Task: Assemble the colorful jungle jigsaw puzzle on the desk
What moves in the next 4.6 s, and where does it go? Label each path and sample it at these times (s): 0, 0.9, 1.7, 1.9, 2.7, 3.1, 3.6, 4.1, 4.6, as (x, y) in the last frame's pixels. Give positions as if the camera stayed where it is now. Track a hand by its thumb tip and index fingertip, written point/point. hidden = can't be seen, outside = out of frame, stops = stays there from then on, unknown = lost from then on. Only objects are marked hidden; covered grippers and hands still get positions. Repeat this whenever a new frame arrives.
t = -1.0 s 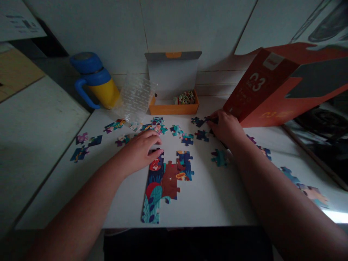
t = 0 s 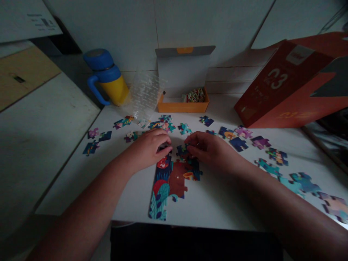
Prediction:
dark navy puzzle piece with green leaves: (183, 151) (174, 154) (177, 154) (177, 153) (178, 153) (179, 150) stops
left hand: (170, 147)/(170, 146) (169, 146)/(169, 149) (171, 152)/(171, 149) (171, 152)/(171, 151) (170, 153)/(170, 151) (157, 133)/(155, 137) (108, 121)/(109, 122) (148, 127)/(144, 132) (159, 136)/(154, 141)
right hand: (188, 150)/(185, 145) (182, 157)/(183, 155) (183, 159)/(179, 158) (182, 159)/(179, 158) (186, 157)/(182, 160) (186, 157)/(184, 160) (198, 137)/(197, 142) (186, 159)/(185, 162) (186, 161)/(186, 162)

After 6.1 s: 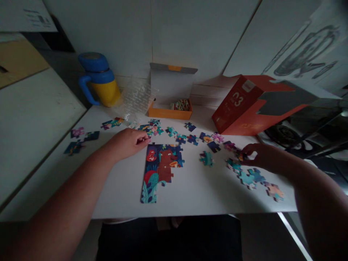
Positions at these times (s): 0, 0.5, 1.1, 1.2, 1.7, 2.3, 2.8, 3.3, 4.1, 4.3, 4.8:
navy puzzle piece with orange and pink pattern: (243, 156) (244, 155) (206, 152) (194, 149) (181, 150) (182, 150) (185, 153) stops
partly assembled jungle puzzle: (160, 170) (160, 170) (160, 170) (160, 170) (160, 170) (160, 170) (158, 174) (157, 177) stops
left hand: (149, 141)/(145, 145) (149, 142)/(146, 145) (149, 143)/(145, 147) (149, 143)/(145, 146) (151, 144)/(150, 145) (153, 147)/(153, 146) (154, 150)/(151, 151) stops
right hand: (241, 161)/(242, 157) (244, 160)/(239, 154) (202, 149)/(203, 146) (190, 149)/(190, 144) (185, 148)/(185, 147) (186, 146)/(189, 148) (183, 151)/(186, 152) (183, 150)/(184, 150) (181, 157)/(178, 151) stops

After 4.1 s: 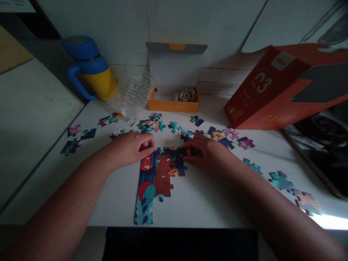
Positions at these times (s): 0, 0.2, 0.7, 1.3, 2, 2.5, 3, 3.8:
peach and orange puzzle piece: (306, 202) (306, 202) (306, 202) (306, 202) (300, 198) (297, 196) (261, 187) (176, 181)

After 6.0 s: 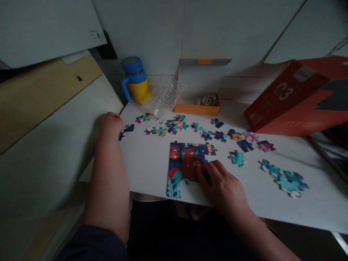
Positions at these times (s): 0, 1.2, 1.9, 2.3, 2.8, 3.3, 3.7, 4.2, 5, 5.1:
teal puzzle piece with yellow leaf: (147, 117) (144, 115) (197, 156) (201, 168) (201, 173) (204, 193) (200, 192) (200, 191) (201, 187) (201, 187)
left hand: (129, 118)/(127, 120) (145, 113)/(142, 108) (199, 155)/(194, 152) (202, 168)/(199, 161) (199, 163)/(197, 161) (187, 149)/(184, 151) (186, 149)/(183, 151) (185, 146)/(182, 149) (182, 141)/(180, 143) (180, 139)/(179, 142)
right hand: (201, 171)/(202, 170) (206, 169)/(207, 170) (195, 175)/(202, 159) (199, 173)/(201, 161) (201, 181)/(203, 167) (209, 203)/(204, 188) (205, 203)/(198, 191) (203, 201)/(197, 191) (238, 137)/(242, 135) (235, 136)/(240, 137)

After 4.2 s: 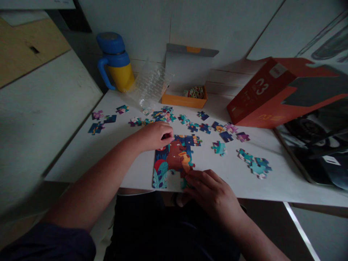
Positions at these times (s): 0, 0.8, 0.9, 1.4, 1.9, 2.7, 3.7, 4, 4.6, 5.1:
navy puzzle piece with orange animal face: (219, 127) (220, 128) (219, 127) (216, 117) (182, 123) (183, 126) (196, 118) (186, 128) stops
left hand: (172, 138)/(169, 141) (168, 133)/(166, 135) (167, 131)/(165, 134) (166, 130)/(165, 132) (168, 133)/(168, 133) (171, 141)/(171, 134) stops
right hand: (188, 190)/(183, 181) (220, 129)/(223, 127) (218, 128)/(222, 129) (213, 120)/(221, 121) (184, 124)/(185, 122) (187, 128)/(184, 121) (197, 119)/(199, 119) (188, 127)/(191, 127) (186, 128)/(186, 122) (183, 130)/(184, 124)

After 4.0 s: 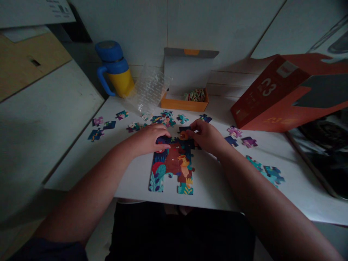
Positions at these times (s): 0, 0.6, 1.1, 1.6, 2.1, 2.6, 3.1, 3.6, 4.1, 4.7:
teal puzzle piece with yellow stripes: hidden hidden hidden hidden (145, 129) (145, 129) (145, 129) (143, 129) (143, 129) (172, 142)
left hand: (169, 147)/(170, 139) (169, 147)/(170, 140) (169, 147)/(169, 139) (169, 146)/(169, 140) (128, 115)/(131, 114) (146, 135)/(144, 125) (146, 135)/(145, 125) (147, 135)/(141, 125) (147, 135)/(143, 125) (172, 146)/(168, 140)
right hand: (187, 132)/(191, 132) (186, 134)/(186, 127) (183, 135)/(184, 128) (184, 136)/(182, 130) (188, 133)/(184, 132) (187, 133)/(186, 134) (187, 134)/(185, 134) (185, 134)/(185, 135) (185, 135)/(184, 135) (175, 146)/(177, 146)

